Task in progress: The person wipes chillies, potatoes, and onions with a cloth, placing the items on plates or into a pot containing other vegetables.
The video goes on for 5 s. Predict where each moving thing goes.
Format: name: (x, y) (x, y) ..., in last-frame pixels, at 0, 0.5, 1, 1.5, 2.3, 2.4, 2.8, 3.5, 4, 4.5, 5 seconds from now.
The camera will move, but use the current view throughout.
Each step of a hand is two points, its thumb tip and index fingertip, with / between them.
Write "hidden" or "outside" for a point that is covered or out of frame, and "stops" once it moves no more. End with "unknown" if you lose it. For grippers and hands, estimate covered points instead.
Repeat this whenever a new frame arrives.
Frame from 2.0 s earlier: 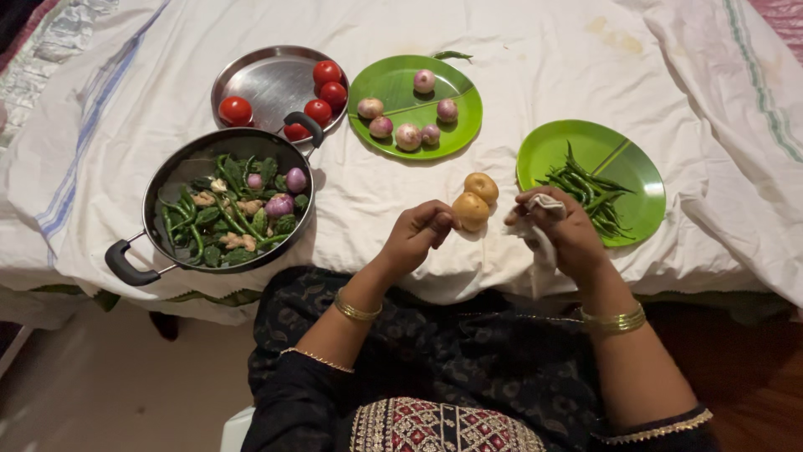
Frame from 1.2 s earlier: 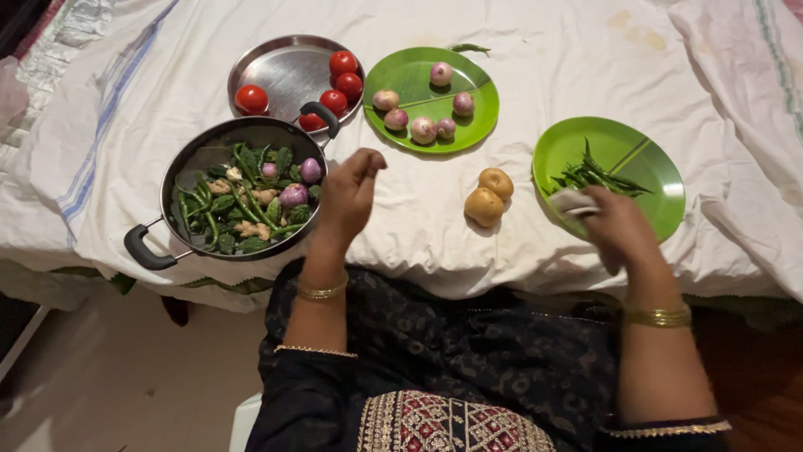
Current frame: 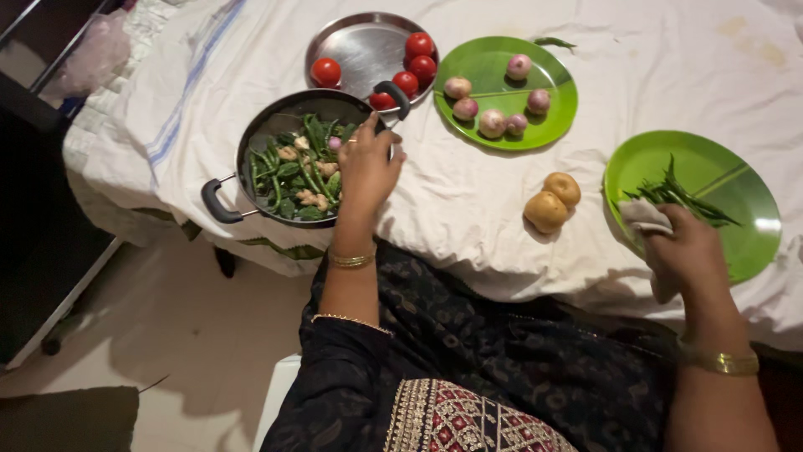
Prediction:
white wiping cloth: (646, 220) (632, 228) (617, 231) (611, 237) (610, 232) (613, 231) (584, 227) (589, 241) (627, 225) (574, 241) (594, 235)
green chilli: hidden hidden hidden hidden (337, 100) (371, 84) (537, 200) (560, 239) (566, 233) (564, 236) (562, 239)
left hand: (403, 154)/(398, 143) (335, 155)/(329, 145) (347, 161)/(334, 143) (365, 159)/(346, 142) (355, 128)/(341, 113) (368, 122)/(364, 104) (524, 210)/(517, 204) (550, 241)/(543, 232) (550, 238)/(543, 232) (545, 232)/(544, 228) (553, 241)/(556, 240)
right hand: (644, 228)/(651, 211) (635, 241)/(638, 220) (620, 242)/(624, 224) (617, 248)/(616, 226) (617, 247)/(618, 223) (616, 248)/(621, 218) (578, 244)/(589, 214) (580, 231)/(573, 220) (614, 220)/(605, 218) (557, 238)/(551, 231) (580, 229)/(574, 227)

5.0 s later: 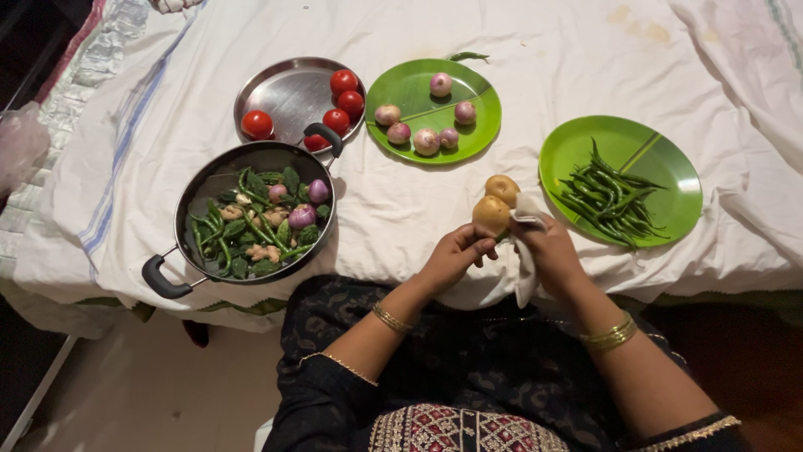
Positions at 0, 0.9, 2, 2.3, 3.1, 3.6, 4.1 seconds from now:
white wiping cloth: (526, 229) (491, 245) (539, 208) (498, 236) (498, 237) (516, 223) (497, 239)
green chilli: (499, 239) hidden (460, 203) hidden hidden (489, 220) hidden
left hand: (491, 242)/(495, 241) (482, 233)/(486, 233) (453, 212)/(458, 211) (481, 234)/(487, 230) (474, 223)/(476, 220) (467, 220)/(470, 219) (487, 240)/(490, 249)
right hand: (512, 227)/(508, 225) (502, 255)/(498, 205) (531, 226)/(532, 211) (489, 251)/(502, 222) (497, 244)/(502, 235) (516, 232)/(517, 215) (502, 250)/(500, 236)

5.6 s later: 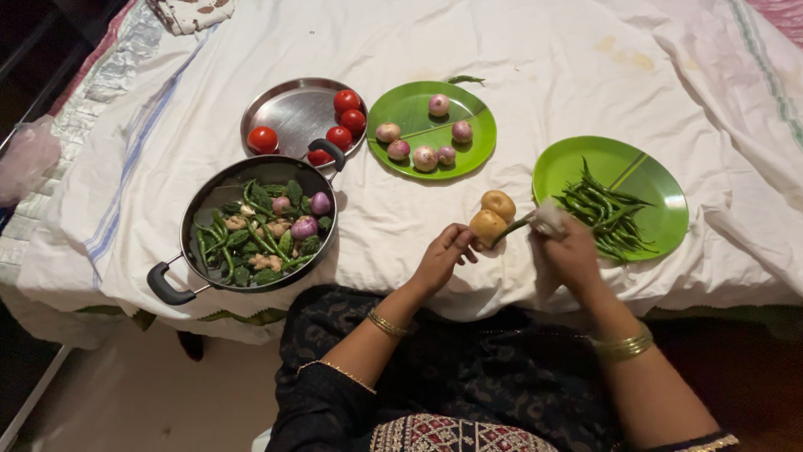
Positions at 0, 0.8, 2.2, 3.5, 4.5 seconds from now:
white wiping cloth: (547, 221) (543, 228) (517, 238) (516, 232) (460, 260)
green chilli: (509, 230) (506, 234) (460, 214) (443, 226) hidden
left hand: (465, 234)/(474, 239) (483, 245)/(477, 267) (458, 228)/(467, 229) (454, 227)/(468, 226) (461, 238)/(491, 233)
right hand: (544, 231)/(539, 219) (533, 237)/(529, 223) (519, 241)/(543, 206) (542, 221)/(541, 200) (473, 299)/(465, 285)

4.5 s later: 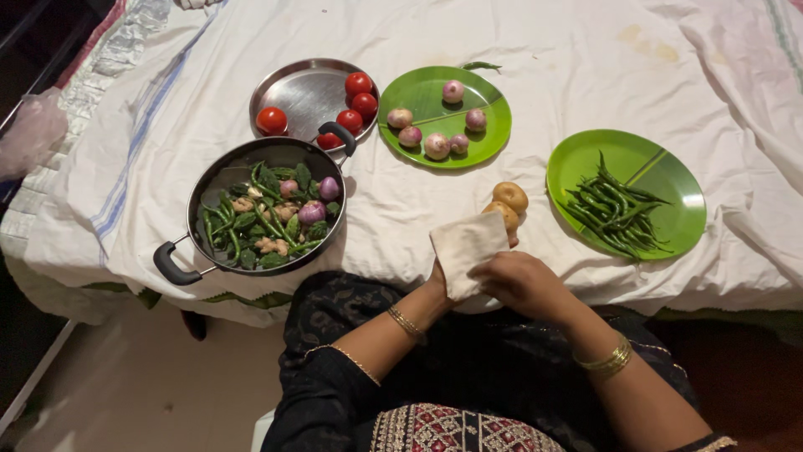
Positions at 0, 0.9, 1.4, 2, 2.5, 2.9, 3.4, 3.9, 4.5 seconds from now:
white wiping cloth: (469, 251) (469, 256) (457, 243) (456, 244) (466, 248) (468, 256) (483, 282) (490, 281) (493, 291)
green chilli: hidden hidden hidden (460, 210) (473, 217) (484, 228) hidden hidden hidden
left hand: (472, 229)/(502, 225) (506, 261)/(529, 255) (488, 245)/(509, 237) (479, 242)/(499, 230) (472, 228)/(489, 234) (484, 237)/(499, 244) (501, 270)/(509, 275) (504, 279)/(509, 286) (513, 298)/(527, 309)
right hand: (482, 292)/(474, 277) (467, 280)/(473, 268) (463, 293)/(454, 260) (479, 276)/(469, 259) (490, 249)/(492, 241) (484, 256)/(495, 236) (491, 282)/(497, 272) (507, 284)/(492, 244) (511, 281)/(510, 279)

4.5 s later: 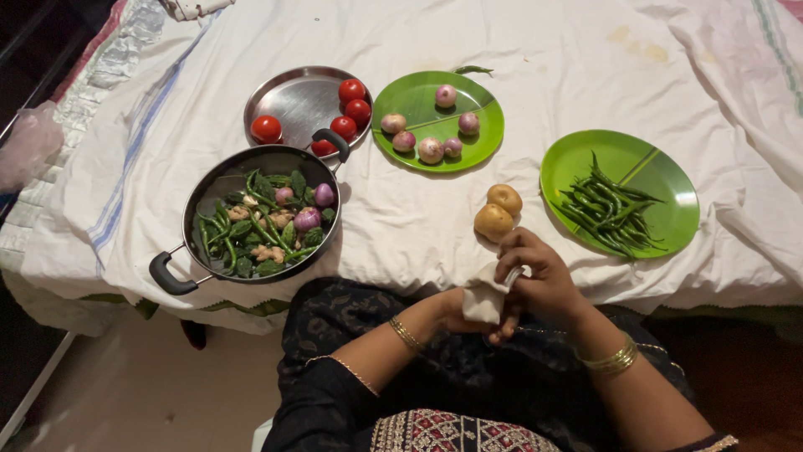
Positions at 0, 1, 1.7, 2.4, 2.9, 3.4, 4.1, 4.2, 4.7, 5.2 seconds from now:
white wiping cloth: (487, 295) (485, 260) (522, 227) (510, 232) (499, 244) (498, 246) (525, 234) (528, 232) (518, 241) (624, 200)
green chilli: hidden (464, 221) (485, 234) (483, 232) (482, 230) (474, 229) (454, 208) (459, 206) (502, 211) hidden
left hand: (507, 301)/(522, 311) (479, 234)/(476, 239) (480, 241)/(487, 260) (494, 253)/(497, 248) (479, 250)/(493, 224) (480, 235)/(490, 236) (442, 208)/(441, 207) (449, 212)/(448, 207) (489, 253)/(493, 238) (478, 248)/(477, 243)
right hand: (504, 284)/(502, 282) (479, 267)/(481, 237) (530, 221)/(519, 229) (505, 235)/(510, 226) (488, 254)/(498, 229) (491, 254)/(496, 244) (518, 241)/(517, 230) (514, 240)/(513, 235) (502, 237)/(499, 234) (608, 204)/(614, 196)

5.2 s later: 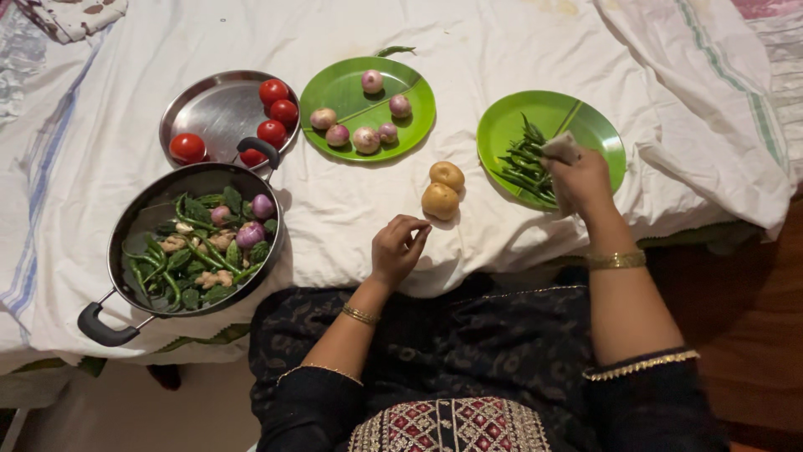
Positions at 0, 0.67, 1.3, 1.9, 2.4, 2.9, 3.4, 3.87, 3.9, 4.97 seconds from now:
white wiping cloth: (561, 153) (540, 166) (567, 147) (502, 150) (490, 164) (482, 175) (497, 179) (482, 178) (482, 179) (408, 229)
black two-handled pot of vegetables: (196, 240) (196, 240) (196, 240) (168, 269) (282, 288) (312, 265) (315, 228) (323, 220) stops
left hand: (429, 230)/(427, 226) (431, 229)/(430, 229) (427, 232)/(431, 229) (255, 266)/(245, 269) (341, 318)/(325, 318) (351, 314)/(339, 310) (343, 289)/(337, 278) (358, 279)/(353, 258) (358, 276)/(349, 253) (378, 252)/(382, 244)
right hand: (547, 159)/(552, 150) (537, 182)/(541, 170) (551, 153)/(562, 147) (496, 156)/(512, 146) (470, 164)/(494, 156) (464, 178)/(483, 165) (479, 178)/(499, 169) (479, 181)/(489, 166) (480, 182)/(488, 166) (409, 228)/(398, 215)

